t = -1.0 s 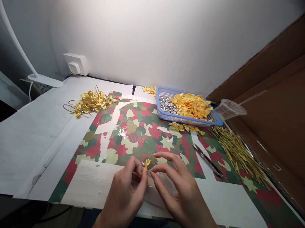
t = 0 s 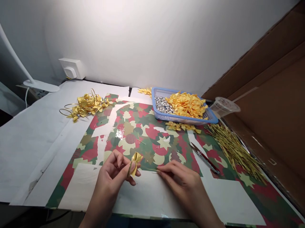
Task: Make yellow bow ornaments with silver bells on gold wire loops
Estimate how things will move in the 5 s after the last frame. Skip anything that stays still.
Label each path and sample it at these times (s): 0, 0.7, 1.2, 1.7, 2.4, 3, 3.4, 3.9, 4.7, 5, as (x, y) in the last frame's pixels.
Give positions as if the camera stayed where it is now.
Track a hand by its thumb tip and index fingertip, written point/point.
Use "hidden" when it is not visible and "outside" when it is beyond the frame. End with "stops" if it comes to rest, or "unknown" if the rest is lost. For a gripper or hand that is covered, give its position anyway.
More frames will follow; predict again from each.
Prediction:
yellow bow ornament with silver bell and gold wire loop: (136, 161) (143, 166) (144, 167) (144, 164) (144, 167) stops
left hand: (136, 160)/(119, 169) (145, 166)/(146, 161) (144, 167)/(147, 161) (142, 166)/(145, 159) (144, 168)/(147, 162) (144, 166)/(146, 159) (145, 166)/(144, 158) stops
right hand: (162, 169)/(157, 174) (164, 174)/(169, 171) (159, 172)/(161, 173) (158, 173)/(149, 174) stops

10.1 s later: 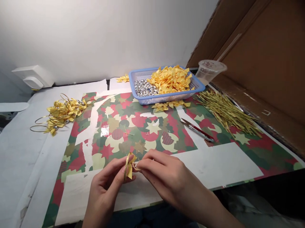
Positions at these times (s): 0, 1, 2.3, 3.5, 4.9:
yellow bow ornament with silver bell and gold wire loop: (130, 166) (139, 119) (138, 126) stops
left hand: (129, 164)/(130, 158) (145, 115)/(143, 114) (138, 126)/(141, 122) stops
right hand: (142, 168)/(135, 175) (150, 110)/(150, 117) (149, 126)/(144, 130) stops

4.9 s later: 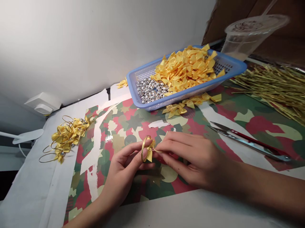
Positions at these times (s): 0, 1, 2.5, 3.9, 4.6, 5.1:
left hand: (148, 148)/(151, 141) (151, 149)/(152, 142) (149, 149)/(149, 144) (147, 153)/(149, 148) (146, 153)/(143, 146) (147, 154)/(127, 159)
right hand: (162, 150)/(156, 156) (162, 148)/(159, 159) (163, 149)/(158, 162) (158, 152)/(156, 163) (155, 151)/(157, 162) (151, 151)/(154, 162)

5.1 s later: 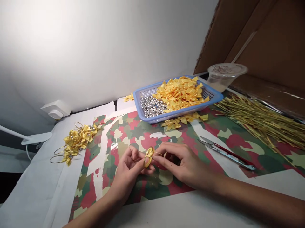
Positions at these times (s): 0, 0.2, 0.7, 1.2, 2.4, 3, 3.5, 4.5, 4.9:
yellow bow ornament with silver bell and gold wire loop: (149, 156) (147, 156) (152, 170) (154, 167) (155, 164) (156, 164) (156, 165) (155, 163) (156, 169)
left hand: (152, 156)/(134, 160) (152, 156)/(133, 162) (158, 163)/(137, 168) (156, 163)/(139, 170) (154, 162)/(139, 167) (155, 163)/(149, 164) stops
right hand: (155, 154)/(156, 164) (161, 146)/(155, 141) (156, 162)/(149, 165) (154, 161)/(154, 168) (183, 124)/(181, 123) (181, 120)/(182, 124) (163, 140)/(164, 142) (163, 140)/(166, 144) (153, 161)/(157, 165)

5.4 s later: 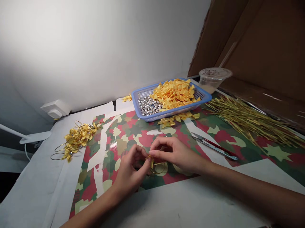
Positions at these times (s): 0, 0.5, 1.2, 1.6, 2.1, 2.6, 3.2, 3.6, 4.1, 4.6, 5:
yellow bow ornament with silver bell and gold wire loop: (152, 162) (152, 161) (152, 156) (152, 156) (151, 155) (151, 156) (155, 160) (152, 157) (153, 161) (154, 162) (156, 160)
left hand: (154, 156)/(147, 160) (151, 156)/(147, 159) (150, 155)/(142, 160) (149, 155)/(140, 159) (149, 154)/(140, 159) (150, 155)/(141, 159) (153, 162)/(143, 166) (149, 158)/(137, 164) (152, 162)/(140, 166) (151, 162)/(141, 168) (150, 164)/(141, 173)
right hand: (148, 153)/(152, 157) (147, 151)/(152, 154) (152, 158)/(154, 152) (158, 161)/(154, 150) (155, 155)/(157, 153) (153, 150)/(158, 151) (150, 153)/(149, 150) (150, 149)/(150, 146) (153, 155)/(155, 158) (153, 154)/(154, 157) (151, 150)/(159, 151)

